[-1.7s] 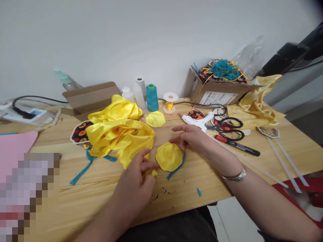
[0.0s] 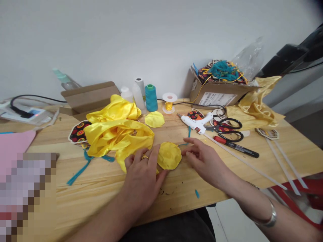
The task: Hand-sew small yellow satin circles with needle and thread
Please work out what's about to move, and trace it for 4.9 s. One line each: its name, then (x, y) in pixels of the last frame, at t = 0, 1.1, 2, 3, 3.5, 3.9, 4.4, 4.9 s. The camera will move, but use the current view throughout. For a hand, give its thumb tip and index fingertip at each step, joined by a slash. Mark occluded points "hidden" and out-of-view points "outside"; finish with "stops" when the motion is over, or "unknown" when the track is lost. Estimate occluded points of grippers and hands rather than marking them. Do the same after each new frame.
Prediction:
yellow satin circle: (169, 155) (158, 149) (158, 141) stops
short teal cord: (188, 139) (164, 129) (169, 119) stops
large bright yellow satin cloth: (119, 132) (105, 125) (105, 137) stops
left hand: (164, 166)/(159, 145) (123, 146)/(118, 141) (147, 136)/(149, 140) (137, 133)/(141, 130) (144, 140)/(150, 137) (148, 149)/(158, 145) (151, 155)/(162, 151) (151, 154)/(162, 151)
right hand: (188, 153)/(183, 140) (173, 127)/(169, 128) (163, 138)/(169, 143) (176, 129)/(184, 141) (171, 133)/(164, 132) (176, 137)/(166, 137) (172, 138)/(163, 139) (174, 135)/(165, 139)

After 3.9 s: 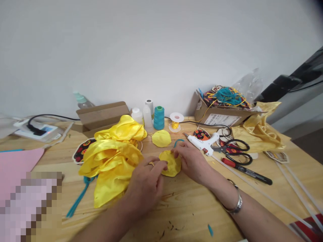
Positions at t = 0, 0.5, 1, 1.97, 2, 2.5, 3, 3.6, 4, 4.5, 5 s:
white spool of yellow thread: (149, 110) (149, 110) (149, 110) (149, 110) (149, 110) (149, 110) (149, 110) (146, 107) (146, 106) (151, 79) (161, 140)
left hand: (157, 172)/(167, 168) (161, 179)/(171, 175) (161, 178)/(172, 174) (154, 160)/(153, 165) (154, 161)/(153, 165) (154, 161)/(155, 157) (154, 154)/(138, 133) (141, 148)/(137, 129) (141, 150)/(138, 129) (142, 155)/(144, 135) (135, 150)/(136, 143)

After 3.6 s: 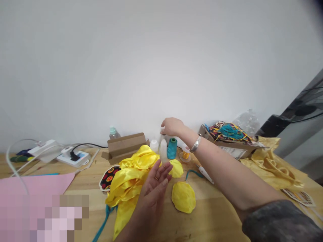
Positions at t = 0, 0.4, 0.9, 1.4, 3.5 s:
white spool of yellow thread: (163, 138) (163, 136) (174, 123) (178, 169) (271, 138)
left hand: (165, 178)/(160, 160) (165, 179)/(162, 160) (168, 183)/(168, 165) (161, 179)/(162, 173) unknown
right hand: (162, 132)/(163, 126) (165, 130)/(165, 128) (188, 106)/(184, 107) (185, 153)/(184, 158) (265, 137)/(269, 137)

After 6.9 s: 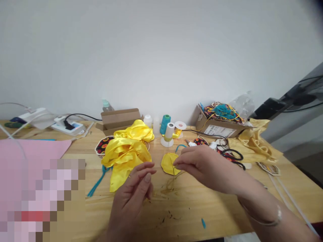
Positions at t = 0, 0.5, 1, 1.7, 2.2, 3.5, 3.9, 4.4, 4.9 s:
needle with yellow thread: (174, 171) (171, 174) (175, 163) (176, 172) (183, 173) (180, 146) (185, 151) (192, 149) (173, 157)
left hand: (150, 176)/(155, 173) (175, 174)/(173, 167) (169, 164)/(171, 168) (174, 174)/(176, 181) (182, 175)/(183, 179) (173, 161)/(174, 164) (171, 160)/(171, 162) (169, 157)/(168, 158) (174, 157)/(177, 150)
right hand: (180, 164)/(178, 172) (176, 169)/(174, 172) (179, 153)/(179, 160) (179, 170)/(178, 173) (191, 168)/(187, 174) (186, 135)/(187, 141) (193, 131)/(195, 137) (197, 134)/(200, 141) (175, 154)/(175, 158)

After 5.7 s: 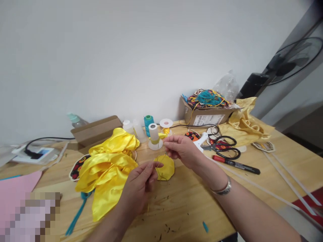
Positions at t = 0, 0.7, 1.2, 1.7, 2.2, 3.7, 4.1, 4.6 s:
needle with yellow thread: (160, 153) (159, 154) (157, 161) (156, 158) (159, 155) (160, 162) (162, 156) (164, 150)
left hand: (155, 161)/(161, 165) (158, 163)/(161, 165) (150, 158)/(154, 159) (156, 163)/(162, 167) (157, 164)/(163, 169) (157, 165)/(160, 169) stops
right hand: (164, 144)/(165, 144) (162, 140)/(162, 148) (159, 143)/(161, 159) (156, 151)/(156, 156) (162, 144)/(161, 149) (162, 160)/(164, 162) (165, 146)/(167, 148) (171, 138)/(175, 143)

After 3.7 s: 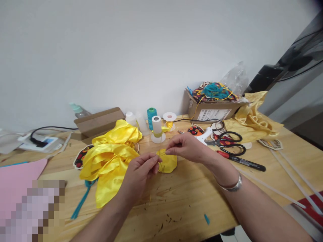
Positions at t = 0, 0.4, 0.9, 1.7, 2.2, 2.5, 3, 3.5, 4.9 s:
needle with yellow thread: (163, 154) (165, 148) (167, 143) (172, 138) (174, 138) (174, 138) (175, 135) (176, 134) (162, 152)
left hand: (159, 157)/(162, 161) (159, 155)/(162, 161) (159, 155)/(162, 160) (159, 155)/(162, 161) (155, 152)/(162, 160) (161, 156)/(164, 161) stops
right hand: (165, 152)/(166, 154) (169, 138)/(170, 140) (175, 130)/(179, 135) (182, 121)/(181, 126) (187, 119)/(189, 123) (188, 117)/(188, 121) (190, 114)/(192, 121) (192, 113)/(192, 120) (161, 144)/(165, 146)

